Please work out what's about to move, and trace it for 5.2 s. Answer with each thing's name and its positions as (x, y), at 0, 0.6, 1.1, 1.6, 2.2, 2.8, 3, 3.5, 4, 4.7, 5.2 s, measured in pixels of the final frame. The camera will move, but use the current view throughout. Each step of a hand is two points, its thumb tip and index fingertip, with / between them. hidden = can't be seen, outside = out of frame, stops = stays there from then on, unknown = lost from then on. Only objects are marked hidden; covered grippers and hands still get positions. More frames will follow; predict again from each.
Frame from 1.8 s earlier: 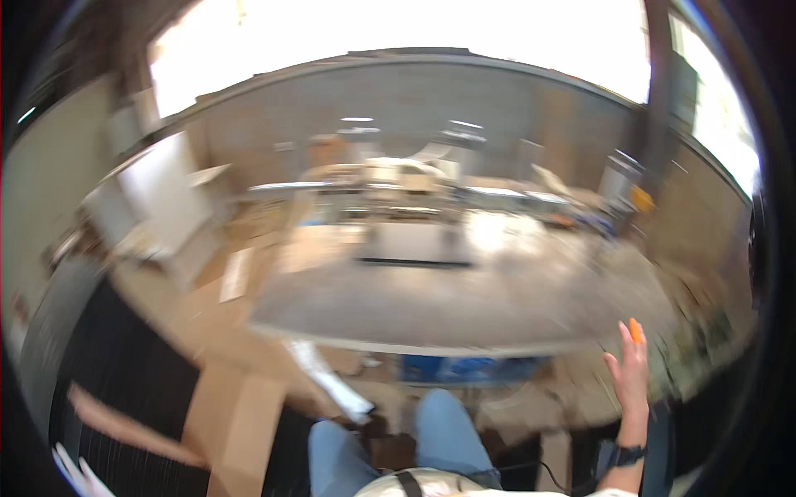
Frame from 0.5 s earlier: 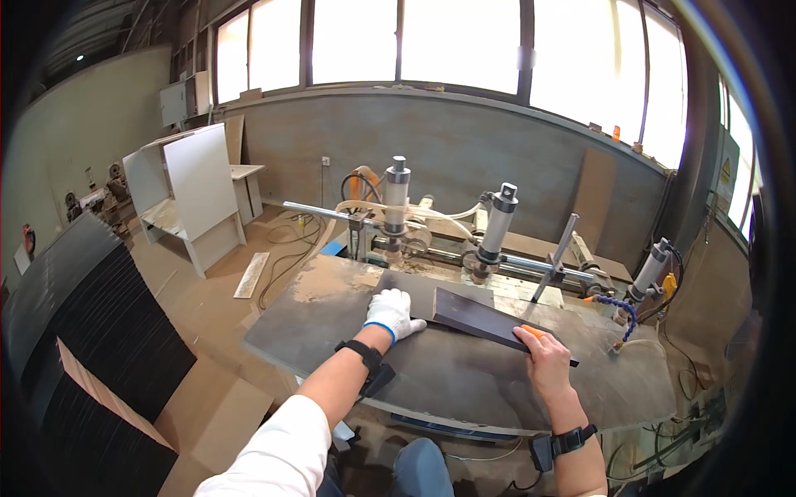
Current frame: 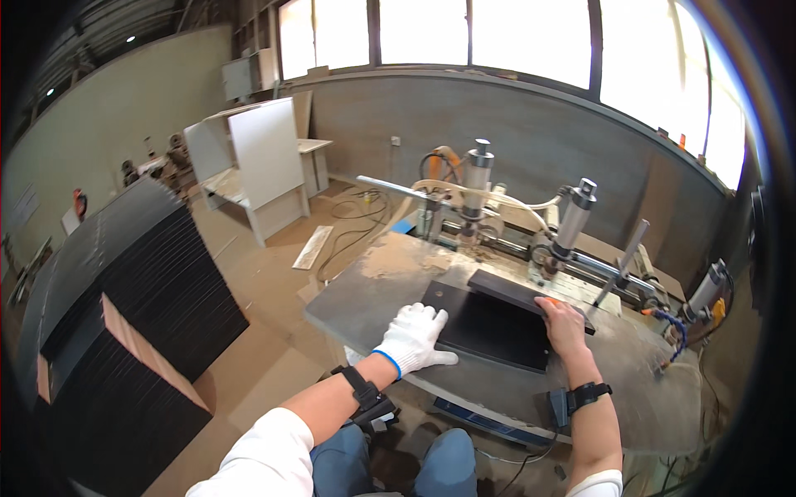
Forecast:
black rectangular panel: (485, 328) (180, 379) (68, 350) (68, 336) (68, 336) (68, 336) (68, 336) hidden hidden hidden hidden
black rectangular panel: (525, 298) (493, 281) (498, 290) (498, 290) (505, 294) (333, 383) (252, 384) (71, 342) (64, 338) stops
black rectangular panel: hidden hidden hidden hidden (647, 475) (508, 298) (495, 289) (477, 292) (484, 296) (512, 296) (328, 370)
black rectangular panel: hidden hidden hidden hidden hidden hidden hidden hidden hidden (646, 424) (507, 301)
left hand: (450, 360)/(437, 320) (141, 397)/(139, 384) (72, 391)/(51, 378) (210, 371)/(197, 347) (476, 305)/(460, 285) (262, 383)/(269, 367) (193, 398)/(196, 380) (68, 390)/(48, 372) (146, 375)/(125, 354) (474, 308)/(460, 288) (264, 375)/(275, 359)
right hand: (547, 317)/(540, 302) (512, 312)/(511, 290) (497, 349)/(494, 315) unknown

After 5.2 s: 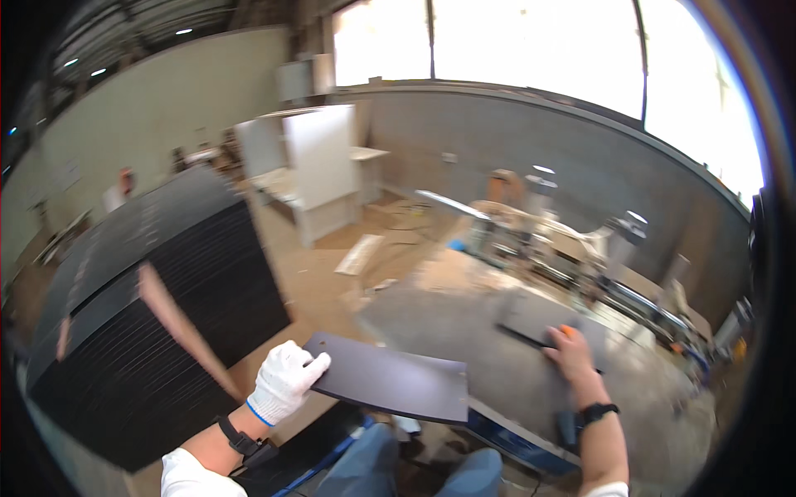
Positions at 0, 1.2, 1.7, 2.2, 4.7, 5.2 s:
black rectangular panel: (386, 376) (92, 309) hidden hidden hidden hidden
black rectangular panel: (550, 327) (550, 317) (550, 317) (527, 352) hidden hidden
black rectangular panel: hidden hidden hidden (592, 352) (444, 371) (291, 368)
black rectangular panel: hidden hidden hidden hidden (591, 368) (545, 310)
left hand: (312, 374)/(326, 360) (218, 368)/(203, 345) (519, 326)/(510, 306) (488, 377)/(480, 343) (389, 376)/(392, 348) (259, 393)/(258, 376)

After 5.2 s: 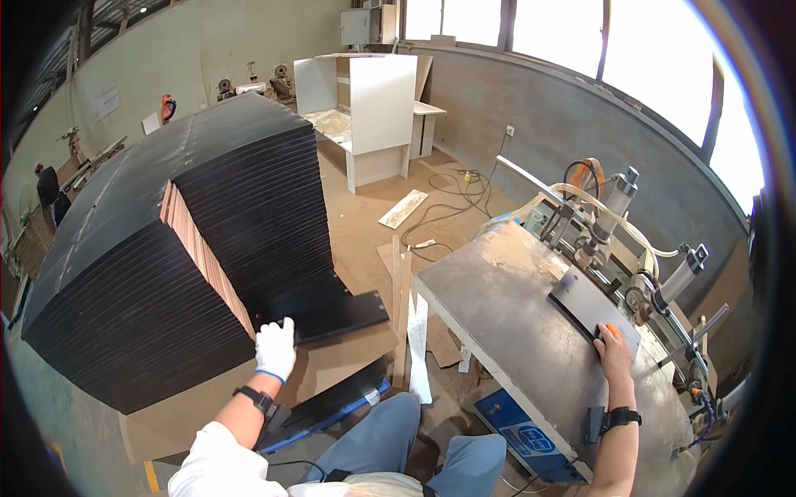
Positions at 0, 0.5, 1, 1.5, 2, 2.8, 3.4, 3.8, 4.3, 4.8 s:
black rectangular panel: (326, 318) (306, 305) (311, 314) (311, 314) (311, 314) hidden hidden hidden hidden hidden
black rectangular panel: (595, 312) (597, 317) (597, 317) (595, 317) (477, 363) (305, 303) (300, 308) (300, 308) (300, 308) hidden
black rectangular panel: hidden hidden hidden (648, 401) (604, 337) (596, 320) (596, 320) (596, 325) (406, 329) (303, 300)
black rectangular panel: hidden hidden hidden hidden hidden hidden hidden (659, 451) (604, 329) (593, 315)
left hand: (284, 340)/(286, 321) (283, 327)/(281, 326) (564, 328)/(566, 305) (572, 331)/(561, 302) (409, 365)/(422, 331) (278, 345)/(268, 337) (565, 322)/(564, 301) (570, 331)/(563, 302) (334, 342)/(344, 316) (276, 327)/(273, 318)
right hand: (595, 346)/(602, 327) outside unknown

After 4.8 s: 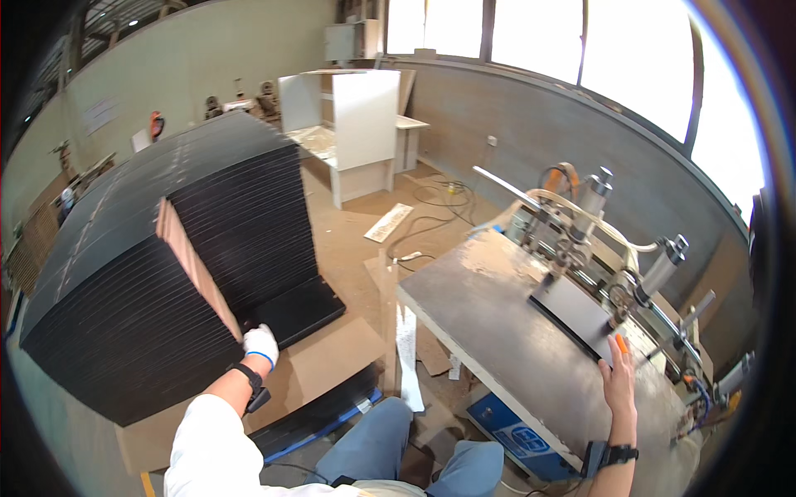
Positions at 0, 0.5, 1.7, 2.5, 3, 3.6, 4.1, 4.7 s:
black rectangular panel: (576, 316) (576, 316) (416, 348) (291, 312) (305, 322) (305, 322) hidden hidden
black rectangular panel: hidden hidden (582, 318) (580, 318) (580, 318) (540, 344) (307, 317) (293, 318)
black rectangular panel: hidden hidden hidden hidden outside (608, 368) (576, 311) (575, 314)
left hand: (266, 339)/(263, 331) (401, 312)/(395, 298) (344, 353)/(355, 328) (266, 336)/(263, 335) (544, 321)/(544, 299) (493, 377)/(496, 338) (270, 353)/(265, 331) (270, 345)/(258, 328)

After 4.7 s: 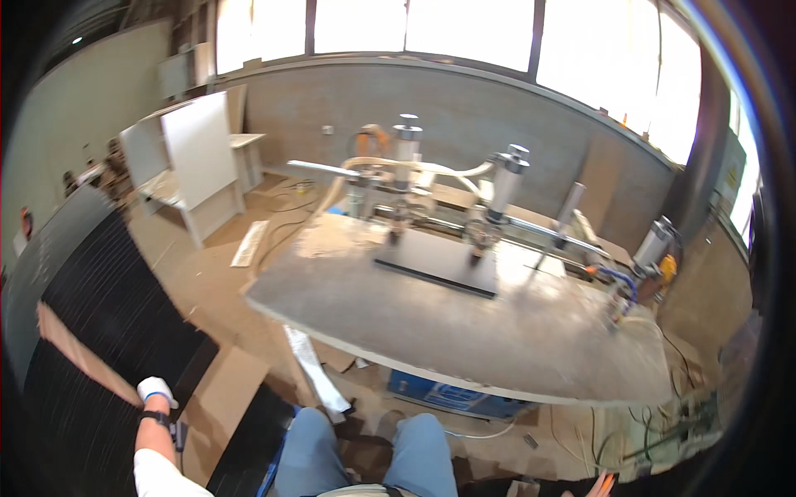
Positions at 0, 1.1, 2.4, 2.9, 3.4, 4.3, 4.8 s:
black rectangular panel: (439, 261) (413, 300) hidden hidden hidden hidden hidden
black rectangular panel: hidden (480, 282) (437, 259) (445, 267) (345, 336) (185, 361) (177, 359)
black rectangular panel: hidden hidden outside (608, 380) (455, 271) (438, 262) (438, 262)
left hand: (179, 405)/(163, 392) (380, 345)/(366, 311) (233, 334)/(222, 315) (409, 277)/(394, 259) (293, 369)/(287, 332) (176, 402)/(162, 391) (376, 308)/(367, 285)
right hand: (571, 495)/(599, 474) (483, 295)/(470, 278) outside (613, 422)/(621, 401) (467, 297)/(463, 275) (593, 455)/(616, 433) outside

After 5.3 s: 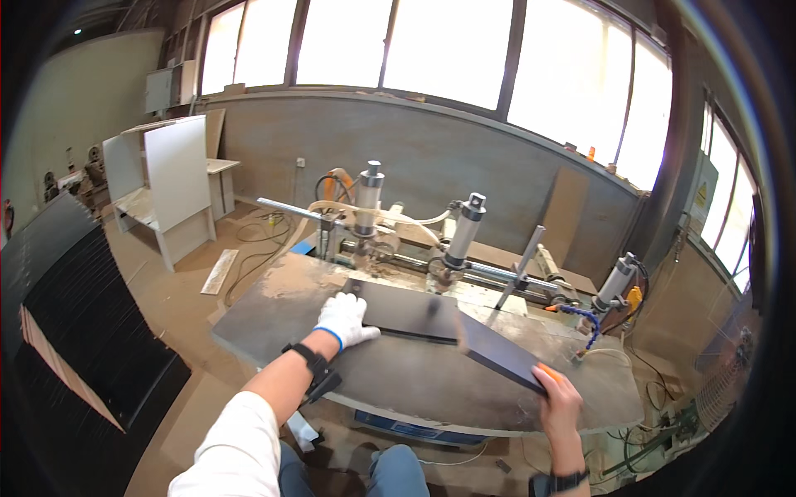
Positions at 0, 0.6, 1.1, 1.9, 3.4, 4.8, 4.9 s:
black rectangular panel: (400, 311) (176, 389) (148, 382) (157, 386) hidden hidden hidden
black rectangular panel: (504, 355) (399, 298) (402, 303) (406, 303) (150, 379) (135, 373) (135, 373)
black rectangular panel: hidden hidden hidden (609, 463) (398, 303) (272, 379) (240, 381)
left hand: (376, 335)/(357, 312) (147, 418)/(140, 398) (144, 422)/(131, 412) (374, 314)/(361, 294) (137, 420)/(129, 410) (225, 391)/(222, 366) (186, 396)/(184, 374)
right hand: (545, 391)/(539, 374) (419, 326)/(417, 307) (534, 406)/(546, 381) outside/(603, 493) (551, 413)/(565, 390) (440, 336)/(437, 317) (432, 333)/(430, 313)

